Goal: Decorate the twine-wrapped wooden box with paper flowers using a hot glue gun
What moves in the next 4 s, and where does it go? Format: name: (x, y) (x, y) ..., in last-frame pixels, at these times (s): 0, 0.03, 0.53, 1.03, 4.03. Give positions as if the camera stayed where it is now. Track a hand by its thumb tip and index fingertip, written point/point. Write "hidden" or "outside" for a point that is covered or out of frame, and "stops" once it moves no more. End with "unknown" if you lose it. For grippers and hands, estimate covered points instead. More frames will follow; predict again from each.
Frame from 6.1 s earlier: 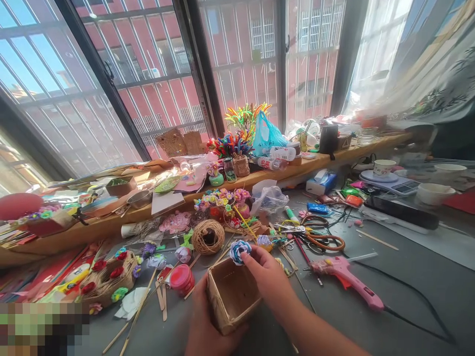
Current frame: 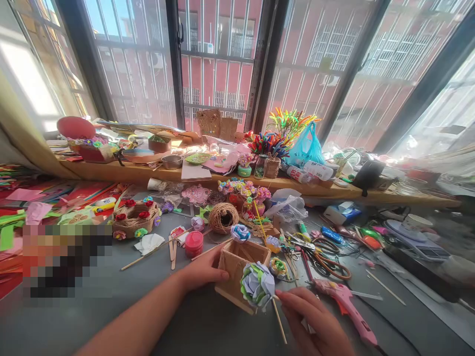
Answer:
twine-wrapped wooden box: (242, 276) (242, 276) (240, 260) (232, 248) (239, 260)
blue and white paper rose: (240, 232) (240, 232) (234, 227) (222, 215) (228, 233)
lavender and green paper flower on a stick: (257, 285) (257, 283) (292, 257) (269, 243) hidden
left hand: (228, 281)/(240, 246) (228, 279)/(239, 245) (229, 269)/(229, 231) (218, 254)/(224, 229) (214, 221)/(210, 214)
right hand: (282, 309)/(272, 298) (284, 305)/(275, 295) (294, 291)/(292, 287) (267, 285)/(267, 263) (219, 349)/(234, 352)

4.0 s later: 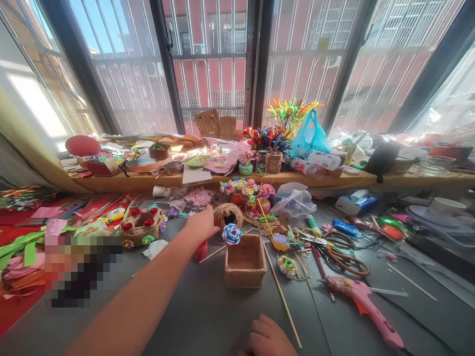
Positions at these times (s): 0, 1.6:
left hand: (217, 224)/(213, 217) (218, 195)/(218, 195)
right hand: (229, 353)/(245, 355) (245, 200)/(245, 199)

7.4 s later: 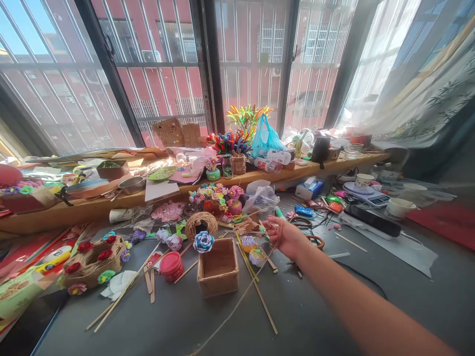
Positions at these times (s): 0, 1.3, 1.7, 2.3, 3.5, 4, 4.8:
length of jute twine: hidden hidden hidden (153, 274) (117, 323) stops

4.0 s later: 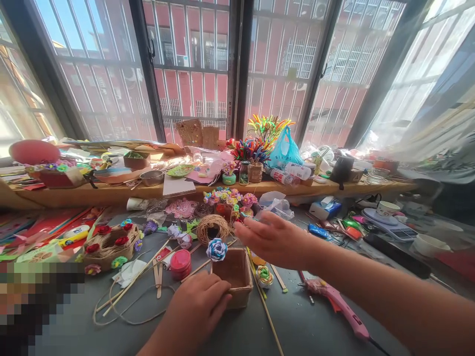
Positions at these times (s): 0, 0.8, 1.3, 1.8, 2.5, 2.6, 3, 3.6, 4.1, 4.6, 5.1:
small teal paper flower: hidden hidden hidden (240, 266) (219, 324) (218, 328) (221, 351) (225, 336) (223, 334) (222, 332) (221, 330)
thin flower stem: hidden hidden hidden (261, 290) (239, 309) (236, 307) (237, 319) (314, 309) (311, 334) (303, 335) (273, 335)
left hand: (225, 293)/(229, 295) (225, 296)/(232, 300) (218, 296)/(223, 304) (217, 319)/(225, 317) (207, 308)/(215, 289) (210, 330)/(219, 298) outside/(225, 354) (224, 335)/(228, 341) (214, 343)/outside (217, 355)/outside (218, 338)/outside
right hand: (256, 248)/(239, 248) (222, 237)/(223, 242) (255, 205)/(254, 210) (258, 295)/(261, 297) (256, 303)/(250, 313) (252, 297)/(246, 306) (250, 310)/(242, 314) (247, 335)/(237, 342) (241, 351)/outside (241, 353)/outside outside

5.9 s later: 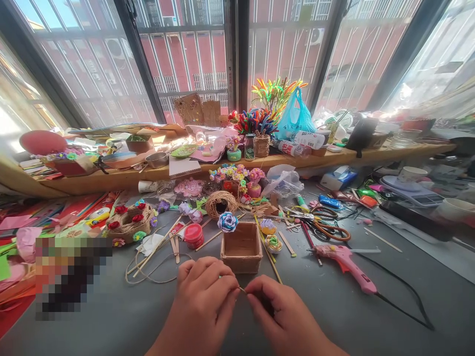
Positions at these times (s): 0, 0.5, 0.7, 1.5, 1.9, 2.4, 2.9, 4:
small teal paper flower: (233, 309) (233, 325) (227, 301) (261, 275) (257, 275) (258, 272) (258, 274) (260, 277)
thin flower stem: (242, 290) (319, 272) hidden hidden hidden hidden hidden hidden
left hand: (230, 285)/(237, 296) (232, 319)/(237, 325) (233, 287)/(227, 294) (238, 275)/(240, 266) (254, 282)/(253, 258) (259, 289)/(252, 261) (261, 292)/(252, 262) (245, 261)/(255, 261)
right hand: (247, 300)/(245, 308) (258, 321)/(252, 321) (279, 261)/(270, 262) (266, 277)/(263, 277) (260, 278)/(258, 278) (258, 270)/(260, 271) (261, 271)/(260, 273) (264, 275)/(257, 274)

